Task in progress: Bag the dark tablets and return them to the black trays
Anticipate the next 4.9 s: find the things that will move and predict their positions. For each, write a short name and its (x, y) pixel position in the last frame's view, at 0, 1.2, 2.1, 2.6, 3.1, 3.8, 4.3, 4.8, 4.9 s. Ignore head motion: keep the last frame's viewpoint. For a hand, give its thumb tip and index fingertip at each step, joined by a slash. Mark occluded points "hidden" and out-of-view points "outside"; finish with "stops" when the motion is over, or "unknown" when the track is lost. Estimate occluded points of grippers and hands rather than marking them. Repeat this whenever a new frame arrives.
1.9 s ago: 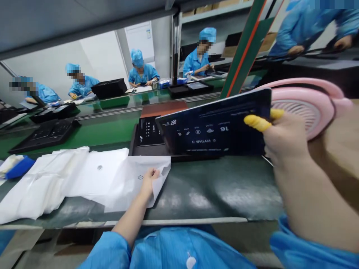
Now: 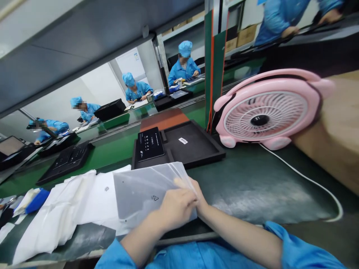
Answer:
dark tablet: (151, 193) (181, 173) (175, 140) stops
dark tablet: (150, 143) (150, 143) (152, 140) (145, 146) (153, 147) (143, 144) (162, 167) (171, 180) (174, 174)
translucent white bag: (153, 194) (181, 172) (175, 140) stops
translucent white bag: (101, 196) (101, 196) (101, 196) (108, 196) (110, 196) (109, 198) (135, 212) (131, 214) (136, 212)
left hand: (191, 196)/(194, 200) (165, 171)/(162, 169) (165, 150)/(162, 139) (126, 181)/(124, 182) (124, 182)/(128, 185) (113, 181)/(116, 182) (147, 191)/(151, 191) (152, 196)/(148, 192) (158, 199)/(149, 191)

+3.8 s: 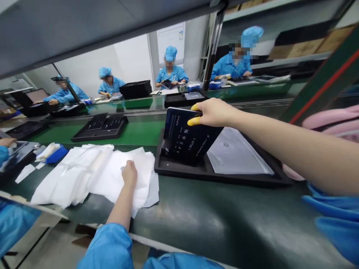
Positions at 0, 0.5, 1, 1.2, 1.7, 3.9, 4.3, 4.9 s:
dark tablet: (190, 137) (225, 176) (222, 195) (229, 188) (216, 203) (186, 176) (197, 179) (174, 147)
translucent white bag: (123, 177) (152, 204) (147, 204) (153, 205) (154, 210) (185, 173) (194, 176) (173, 146)
left hand: (132, 162)/(135, 164) (170, 188)/(173, 189) (173, 194)/(168, 188) (180, 201)/(170, 187) (162, 178)/(161, 182) (176, 176)/(169, 169) (186, 176)/(178, 166) (169, 140)/(168, 140)
right hand: (189, 123)/(193, 115) (268, 189)/(270, 179) (258, 210)/(259, 201) (267, 206)/(268, 198) (252, 219)/(253, 215) (251, 164)/(244, 161) (224, 147)/(216, 130) (198, 198)/(194, 197)

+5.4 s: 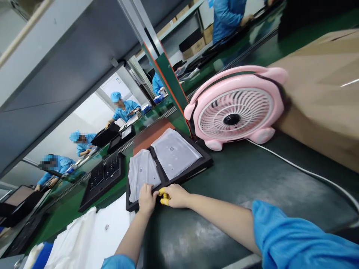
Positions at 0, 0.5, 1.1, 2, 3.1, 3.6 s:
translucent white bag: (108, 232) (108, 232) (108, 232) (108, 232) (111, 241) (115, 240)
black tray: (163, 168) (158, 143) (153, 135) stops
black tray: (102, 181) (102, 181) (102, 181) (116, 179) (155, 184) (171, 181)
left hand: (156, 192)/(155, 190) (149, 159)/(148, 161) (153, 144)/(151, 146) (121, 182)/(120, 183) (123, 227)/(122, 230) (123, 228)/(124, 231)
right hand: (163, 203)/(159, 199) (169, 184)/(167, 185) (170, 185)/(168, 186) (168, 183)/(167, 186) (178, 206)/(184, 202) (205, 183)/(203, 181)

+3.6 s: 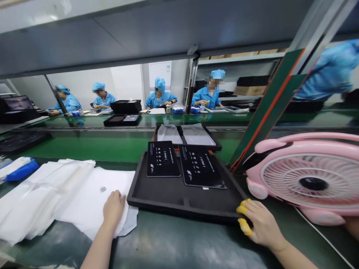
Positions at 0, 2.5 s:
translucent white bag: (101, 197) (117, 231)
black tray: (188, 187) (194, 179)
left hand: (122, 194)/(120, 197) (139, 213)/(139, 215)

